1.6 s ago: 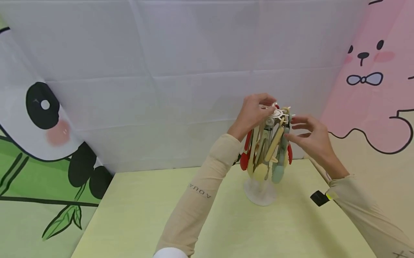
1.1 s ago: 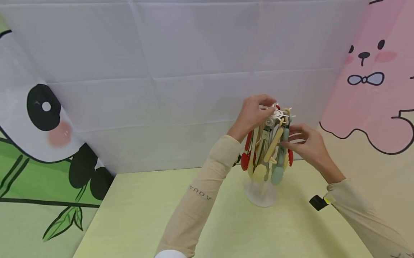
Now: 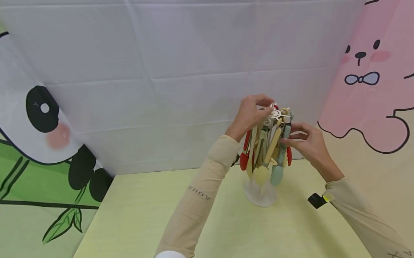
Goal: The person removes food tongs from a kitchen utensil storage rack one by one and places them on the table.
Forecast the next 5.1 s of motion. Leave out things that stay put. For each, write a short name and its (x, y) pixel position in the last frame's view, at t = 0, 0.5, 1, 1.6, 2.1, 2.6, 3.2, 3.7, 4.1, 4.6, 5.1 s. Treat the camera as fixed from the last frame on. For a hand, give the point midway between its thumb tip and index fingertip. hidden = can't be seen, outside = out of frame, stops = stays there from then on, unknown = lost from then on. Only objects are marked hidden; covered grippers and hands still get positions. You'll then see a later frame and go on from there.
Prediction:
mint green tongs: (282, 152) (285, 153) (291, 156) (294, 161) (296, 166) (300, 172) (300, 177) (300, 184) (301, 188) (299, 194) (295, 199)
right hand: (276, 134) (283, 132) (287, 136) (290, 140) (290, 143) (292, 148) (292, 153) (291, 158) (290, 163) (287, 167) (281, 173)

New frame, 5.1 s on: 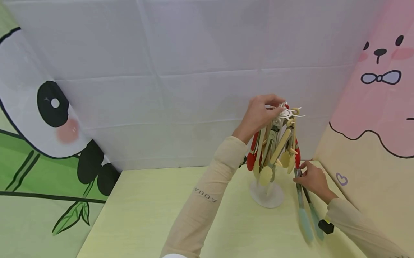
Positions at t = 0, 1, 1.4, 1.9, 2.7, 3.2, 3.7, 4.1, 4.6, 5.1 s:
mint green tongs: (305, 202) (295, 208) (295, 209) stops
right hand: (290, 175) (281, 181) (280, 182) (278, 182) (275, 187) (275, 190) (274, 189) (278, 187) (292, 172) (301, 151)

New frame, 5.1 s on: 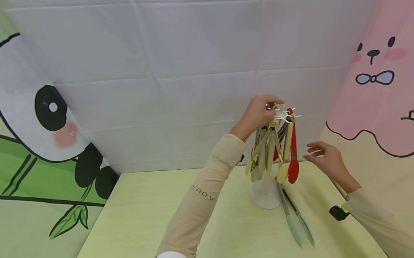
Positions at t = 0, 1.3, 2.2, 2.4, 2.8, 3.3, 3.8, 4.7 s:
right hand: (298, 151) (287, 130) (278, 132) (278, 132) (279, 132) (279, 131) (281, 131) (288, 133)

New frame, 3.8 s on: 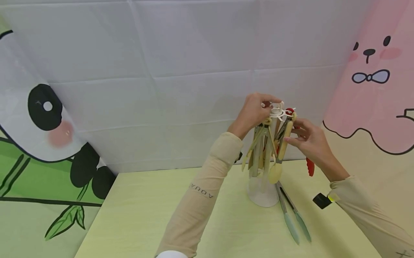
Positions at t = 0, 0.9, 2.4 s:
yellow tongs: (283, 146) (288, 147) (298, 153)
right hand: (279, 129) (285, 131) (300, 135)

